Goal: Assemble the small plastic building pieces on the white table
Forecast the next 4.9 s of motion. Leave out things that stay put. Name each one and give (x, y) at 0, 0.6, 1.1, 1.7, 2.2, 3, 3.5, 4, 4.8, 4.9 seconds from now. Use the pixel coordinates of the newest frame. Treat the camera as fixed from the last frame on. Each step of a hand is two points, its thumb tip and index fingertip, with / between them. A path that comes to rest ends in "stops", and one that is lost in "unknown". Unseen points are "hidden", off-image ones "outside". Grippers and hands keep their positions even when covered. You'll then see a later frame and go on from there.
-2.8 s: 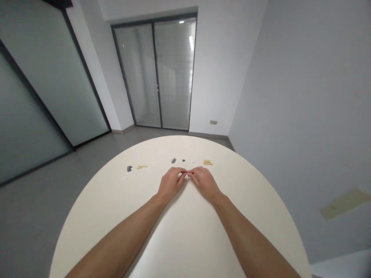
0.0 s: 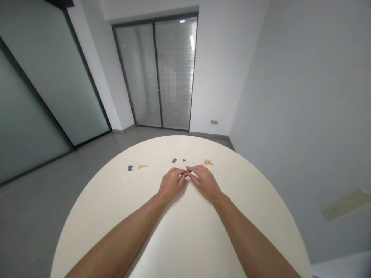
right hand: (189, 175)/(185, 169) (188, 175)/(186, 170) (189, 174)/(183, 168) (191, 176)/(184, 169) (192, 174)/(189, 162) (191, 173)/(188, 172) (191, 172)/(190, 171) (191, 174)/(188, 172) stops

